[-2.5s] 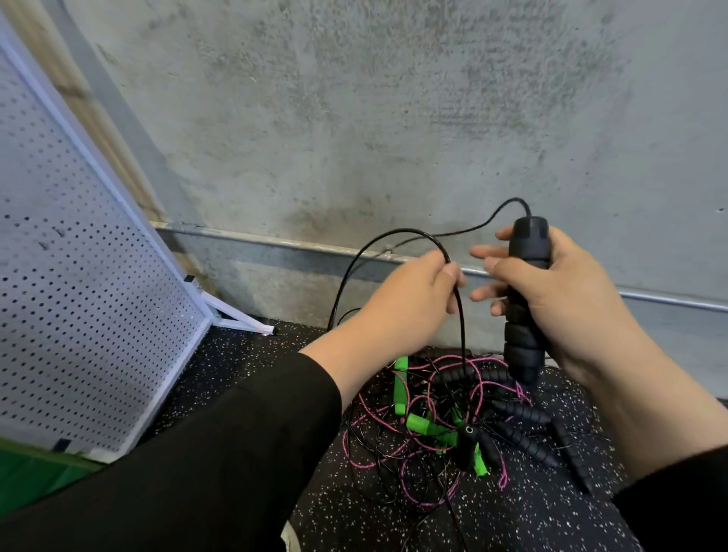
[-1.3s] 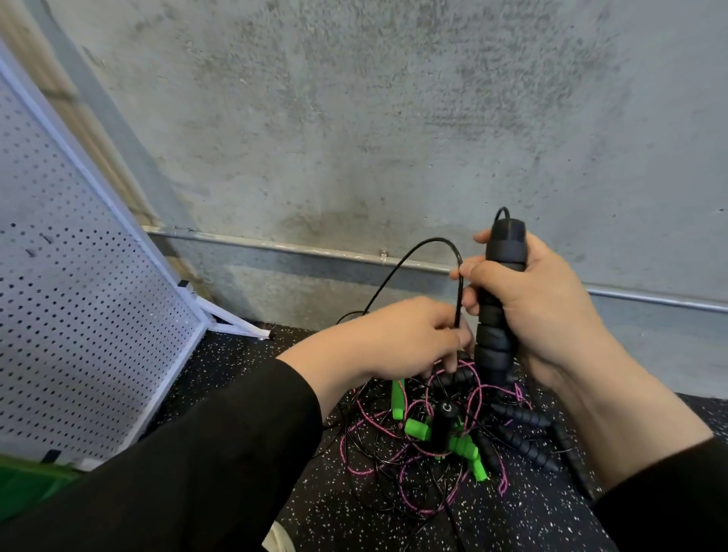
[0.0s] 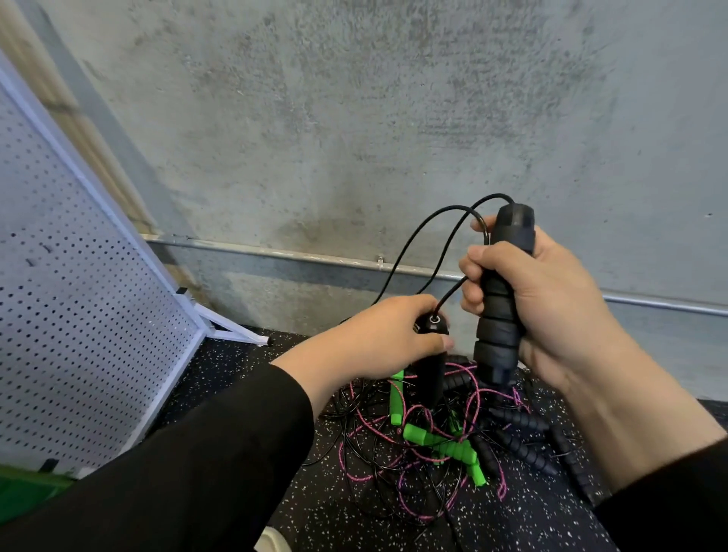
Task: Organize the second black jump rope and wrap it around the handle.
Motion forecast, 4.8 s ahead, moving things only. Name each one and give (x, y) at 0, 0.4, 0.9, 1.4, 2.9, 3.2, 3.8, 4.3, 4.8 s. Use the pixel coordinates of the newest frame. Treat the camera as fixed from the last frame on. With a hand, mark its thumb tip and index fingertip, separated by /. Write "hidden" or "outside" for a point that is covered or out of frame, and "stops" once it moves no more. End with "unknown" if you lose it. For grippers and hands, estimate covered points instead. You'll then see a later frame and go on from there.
black jump rope with foam handles: (491, 305) (476, 339) (440, 331) (419, 327) (464, 293) (447, 299) (422, 309) (440, 312) (453, 315)
left hand: (451, 339)/(442, 327) (430, 281)/(419, 296) (423, 265)/(410, 287) (395, 248)/(415, 273) (407, 293)/(422, 317) (397, 310)/(422, 320) (396, 274)/(384, 306) (406, 274)/(398, 302) (413, 272)/(400, 314)
right hand: (467, 250)/(469, 227) (449, 297)/(453, 294) (413, 330)/(416, 298) (429, 283)/(378, 323) (484, 272)/(443, 263) (444, 302)/(431, 259) (405, 344)/(411, 261) (445, 308)/(427, 319) (468, 290)/(405, 303)

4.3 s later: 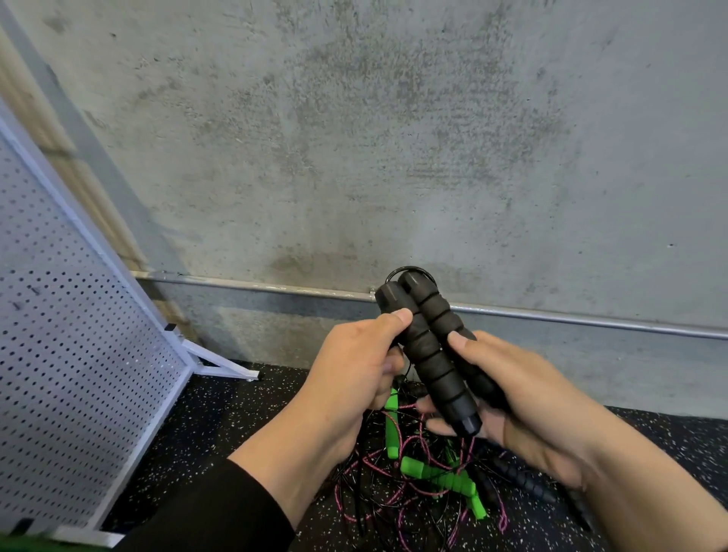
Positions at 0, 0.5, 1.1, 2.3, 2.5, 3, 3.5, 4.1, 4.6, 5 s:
black jump rope with foam handles: (439, 348) (453, 352) (454, 331) (462, 378) (460, 383) (465, 342) (418, 370) (444, 346) (447, 315) (420, 341)
left hand: (405, 312)/(399, 340) (413, 311)/(403, 352) (398, 300)/(415, 366) (425, 338)/(426, 365) (423, 346)/(423, 371) (414, 332)/(420, 380) (418, 324)/(416, 372) (408, 302)/(407, 339) (406, 300)/(426, 344) (396, 293)/(402, 352)
right hand: (445, 345)/(427, 355) (467, 331)/(407, 341) (457, 333)/(456, 281) (459, 323)/(432, 377) (451, 350)/(422, 381) (445, 348)/(451, 334) (402, 393)/(404, 323) (475, 322)/(416, 350) (470, 315)/(447, 303) (421, 370)/(419, 332)

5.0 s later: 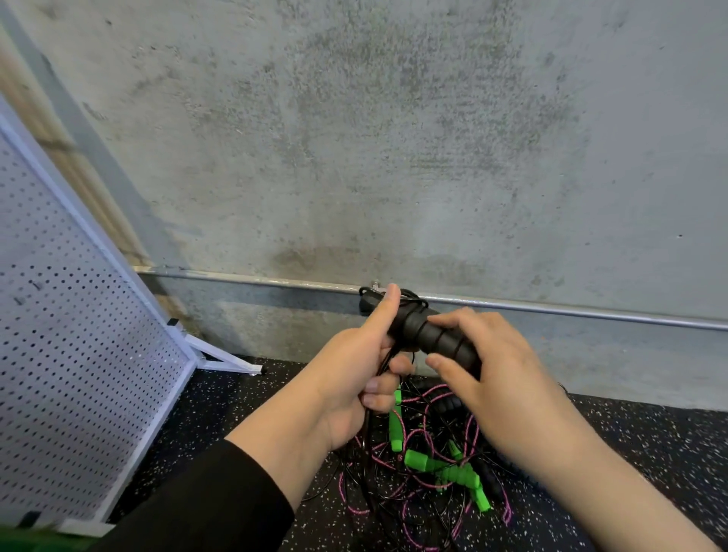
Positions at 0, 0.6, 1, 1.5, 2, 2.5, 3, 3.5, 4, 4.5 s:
black jump rope with foam handles: (425, 333) (431, 330) (439, 308) (448, 305) (422, 319) (441, 319) (465, 297) (434, 324) (447, 324) (449, 315)
left hand: (401, 285)/(408, 345) (405, 293)/(395, 334) (427, 326)/(423, 345) (418, 322)/(432, 351) (413, 296)/(410, 333) (425, 302)/(416, 354) (406, 298)/(432, 335) (416, 290)/(412, 322) (409, 283)/(415, 334) (414, 282)/(438, 339)
right hand: (427, 363)/(424, 324) (470, 314)/(409, 355) (474, 313)/(446, 309) (469, 318)/(453, 299) (428, 350)/(436, 317) (475, 309)/(421, 339) (488, 305)/(471, 301) (416, 378)/(435, 319) (477, 309)/(425, 336) (449, 327)/(460, 290)

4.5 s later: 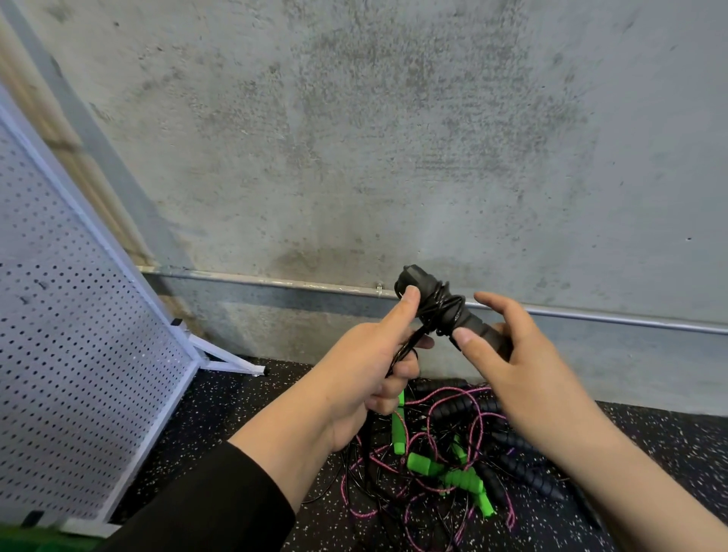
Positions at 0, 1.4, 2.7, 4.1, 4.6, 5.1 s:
black jump rope with foam handles: (455, 318) (456, 301) (444, 306) (462, 297) (440, 312) (419, 319)
left hand: (419, 284)/(444, 342) (397, 275)/(435, 345) (400, 271)/(440, 318) (405, 279)/(444, 345) (404, 283)/(439, 357) (400, 276)/(420, 339)
right hand: (455, 330)/(465, 293) (482, 312)/(468, 300) (476, 313)/(453, 304) (505, 294)/(452, 305) (448, 338)/(442, 297) (458, 339)/(460, 288)

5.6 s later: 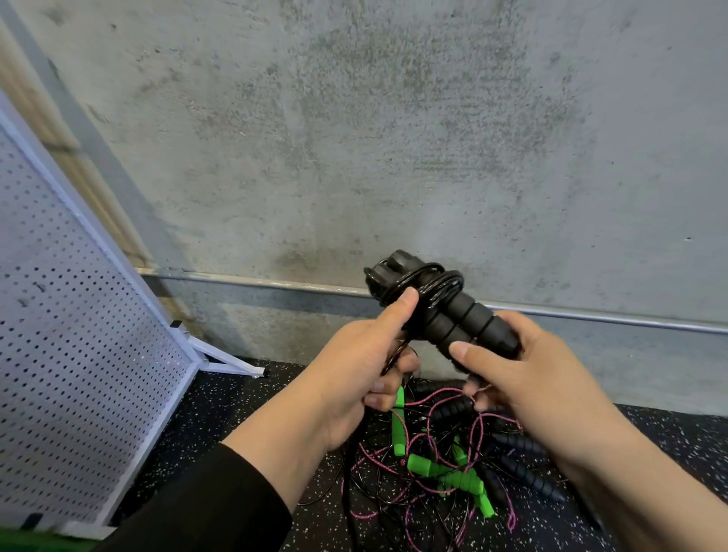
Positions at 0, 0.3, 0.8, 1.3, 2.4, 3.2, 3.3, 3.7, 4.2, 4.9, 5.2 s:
black jump rope with foam handles: (441, 307) (434, 310) (453, 315) (448, 321) (451, 313) (429, 333) (429, 332) (446, 338) (440, 321) (462, 355) (474, 343)
left hand: (422, 290)/(430, 338) (410, 284)/(435, 318) (416, 287)/(434, 333) (403, 280)/(438, 339) (410, 281)/(438, 331) (408, 282)/(427, 328) (413, 288)/(422, 326) (425, 306)/(413, 343) (418, 284)/(432, 327) (445, 318)/(422, 351) (419, 329)/(436, 338)
right hand: (451, 351)/(457, 334) (445, 354)/(461, 326) (493, 309)/(451, 317) (461, 332)/(460, 302) (490, 308)/(454, 317) (429, 371)/(431, 319) (425, 374)/(432, 323) (476, 321)/(431, 367) (464, 329)/(450, 299) (460, 334)/(439, 310) (465, 322)/(461, 298)

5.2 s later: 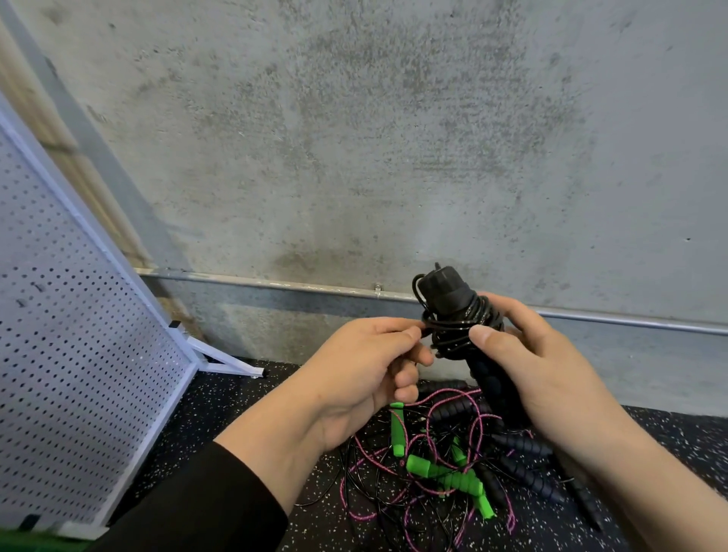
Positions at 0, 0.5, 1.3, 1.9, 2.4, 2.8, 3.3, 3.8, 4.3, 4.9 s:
black jump rope with foam handles: (473, 344) (478, 342) (479, 353) (484, 346) (489, 350) (490, 354) (488, 354) (476, 364) (472, 374) (456, 348)
left hand: (418, 330)/(435, 340) (419, 323)/(440, 323) (389, 284)/(402, 285) (406, 301)/(408, 279) (410, 300)/(424, 275) (418, 306)/(436, 266) (425, 311)/(437, 289) (425, 317)/(443, 303) (429, 328)/(448, 322) (404, 290)/(417, 291)
right hand: (464, 323)/(460, 299) (475, 320)/(459, 313) (476, 312)/(450, 353) (493, 304)/(449, 339) (500, 302)/(440, 341) (497, 302)/(437, 345) (496, 302)/(440, 352) (466, 319)/(454, 368) (453, 324)/(446, 367) (435, 338)/(443, 304)

